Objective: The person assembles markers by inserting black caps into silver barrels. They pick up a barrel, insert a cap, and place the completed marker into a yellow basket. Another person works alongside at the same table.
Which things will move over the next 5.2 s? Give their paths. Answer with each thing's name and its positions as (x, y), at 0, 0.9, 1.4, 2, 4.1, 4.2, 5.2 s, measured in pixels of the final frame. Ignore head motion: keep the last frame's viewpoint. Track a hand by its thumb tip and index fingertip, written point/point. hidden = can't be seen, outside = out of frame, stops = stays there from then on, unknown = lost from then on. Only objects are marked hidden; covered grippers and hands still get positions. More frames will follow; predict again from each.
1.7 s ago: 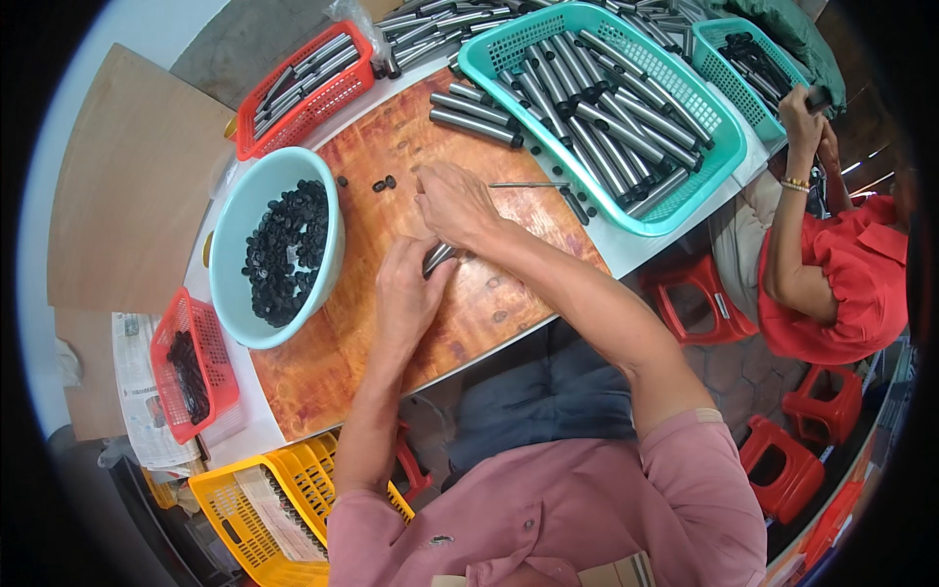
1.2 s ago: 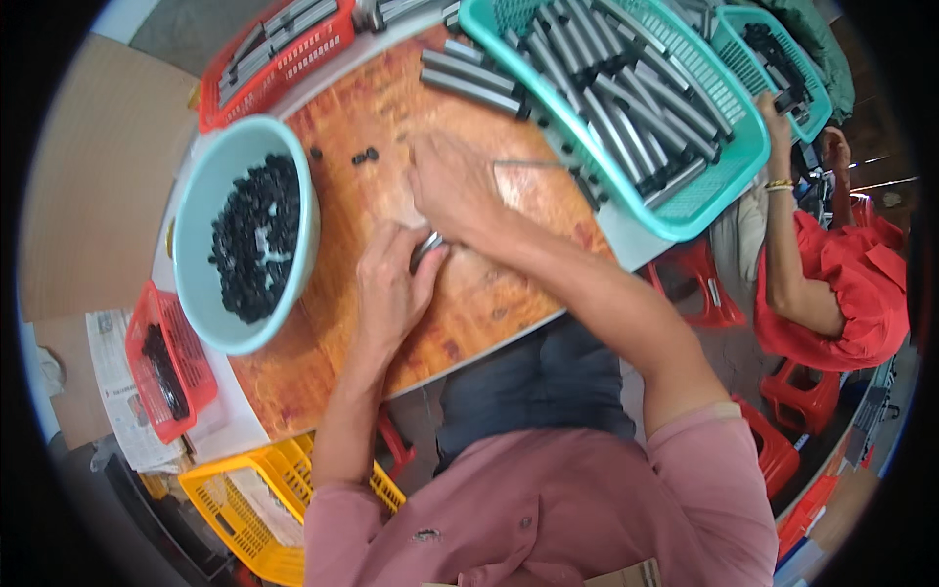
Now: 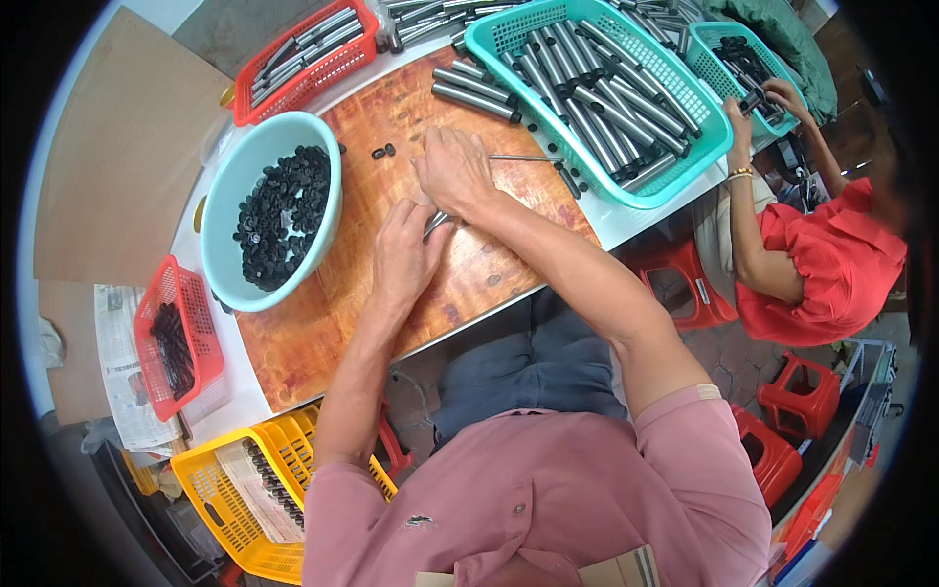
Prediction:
silver marker barrel: (439, 219) (432, 189) (403, 193) (401, 185) (416, 194) (414, 193) (415, 208)
small black oval cap: hidden hidden (443, 209) (429, 181) (409, 170) (407, 170) hidden
left hand: (447, 224)/(436, 212) (433, 203)/(419, 197) (386, 169)/(411, 166) (380, 167)/(406, 156) (398, 173)/(413, 158) (399, 173)/(414, 161) (403, 173)/(430, 183)
right hand: (418, 159)/(431, 145) (438, 132)/(444, 138) (444, 218)/(444, 204) (457, 182)/(457, 168) (420, 178)/(414, 160) (417, 179)/(412, 162) (418, 168)/(415, 152)

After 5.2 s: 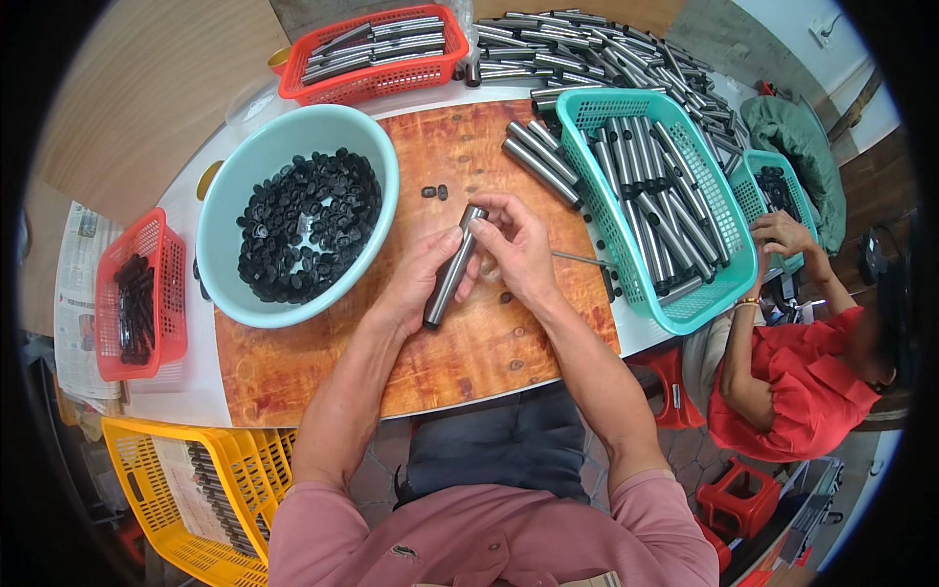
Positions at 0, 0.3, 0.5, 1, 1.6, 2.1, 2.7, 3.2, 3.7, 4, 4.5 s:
silver marker barrel: (455, 266) (455, 269) (459, 270) (460, 236) (459, 269) (459, 273) (450, 285) (460, 289) (423, 306) (448, 312) (257, 432)
left hand: (455, 225)/(477, 244) (458, 229)/(478, 250) (465, 237)/(480, 256) (460, 246)/(467, 243) (454, 287)/(453, 265) (459, 285)/(455, 265) (458, 294)/(454, 275) (466, 297)/(459, 279) (424, 272)/(442, 272) (459, 317)/(464, 327) (278, 456)/(248, 410)
right hand: (471, 225)/(470, 206) (471, 225)/(470, 204) (478, 221)/(475, 204) (476, 215)/(467, 202) (479, 263)/(465, 240) (468, 251)/(461, 233) (448, 219)/(451, 206) (452, 214)/(459, 209) (474, 185)/(469, 197) (486, 191)/(473, 194) (493, 179)/(489, 193)

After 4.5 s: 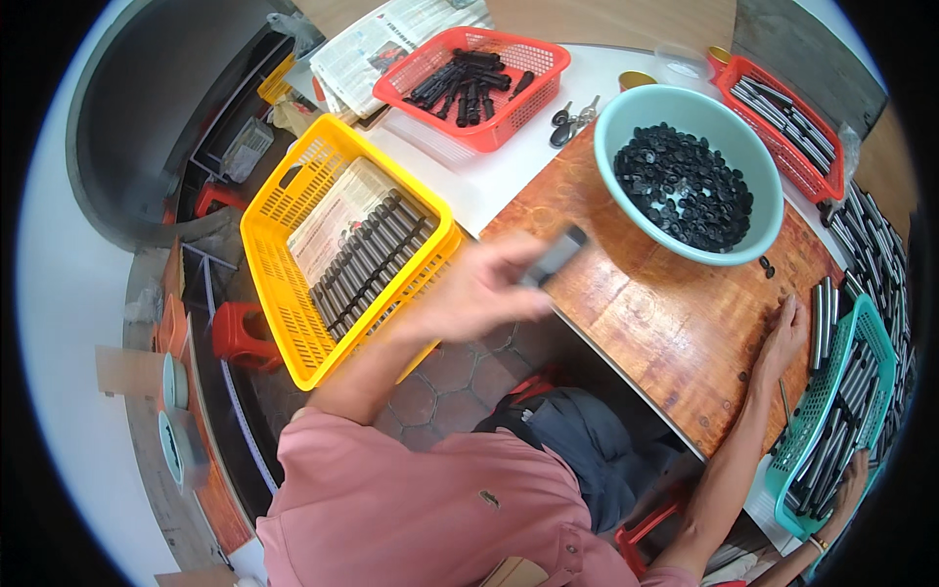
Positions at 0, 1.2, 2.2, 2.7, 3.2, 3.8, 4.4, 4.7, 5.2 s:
silver marker barrel: (546, 264) (306, 265) (302, 276) hidden hidden hidden hidden hidden hidden
silver marker barrel: (816, 327) (816, 327) (816, 327) (816, 327) (816, 324) (794, 304) (763, 292) (762, 296) (750, 390)
left hand: (544, 297)/(553, 244) (305, 254)/(292, 254) (289, 247)/(284, 244) (320, 173)/(320, 164) (690, 331)/(694, 324) (769, 305)/(772, 304) (768, 293)/(775, 285) (769, 295)/(774, 288) (748, 396)/(763, 397)
right hand: (790, 296)/(778, 301) (801, 302)/(797, 315) (799, 303)/(796, 313) (773, 295)/(772, 297) (785, 309)/(815, 305) (786, 315)/(795, 316) (770, 303)/(770, 299) (773, 307)/(771, 314) (787, 310)/(791, 303)

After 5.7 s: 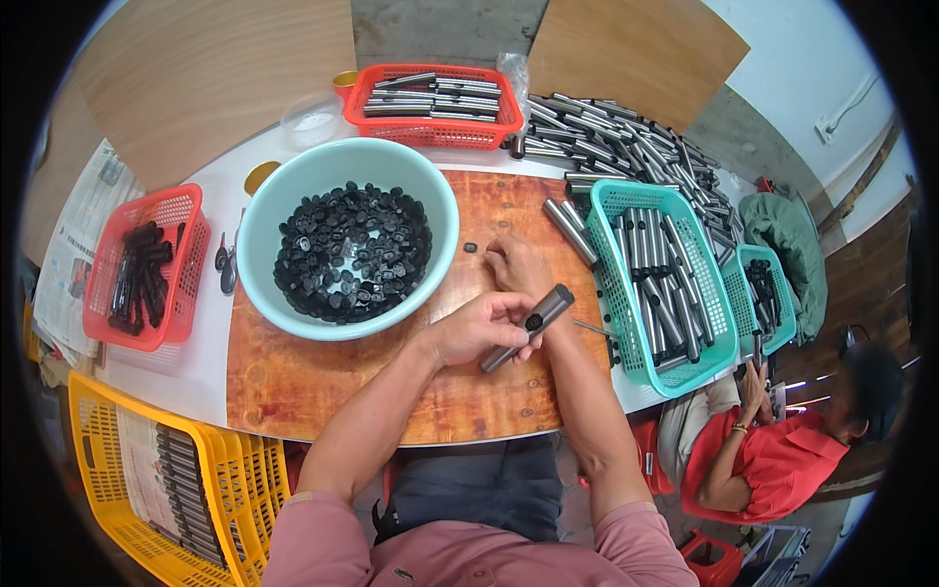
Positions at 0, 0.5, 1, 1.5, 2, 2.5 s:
silver marker barrel: (527, 329) (476, 270) (481, 276) (485, 278) (480, 284) (484, 298)
left hand: (526, 338)/(543, 319) (471, 252)/(485, 256) (476, 259)/(487, 257) (477, 260)/(493, 252) (476, 256)/(491, 260) (486, 264)/(504, 282)
right hand: (489, 257)/(493, 250) (513, 257)/(517, 250) (509, 266)/(512, 255) (497, 269)/(502, 252) (493, 272)/(498, 252) (506, 251)/(500, 241)

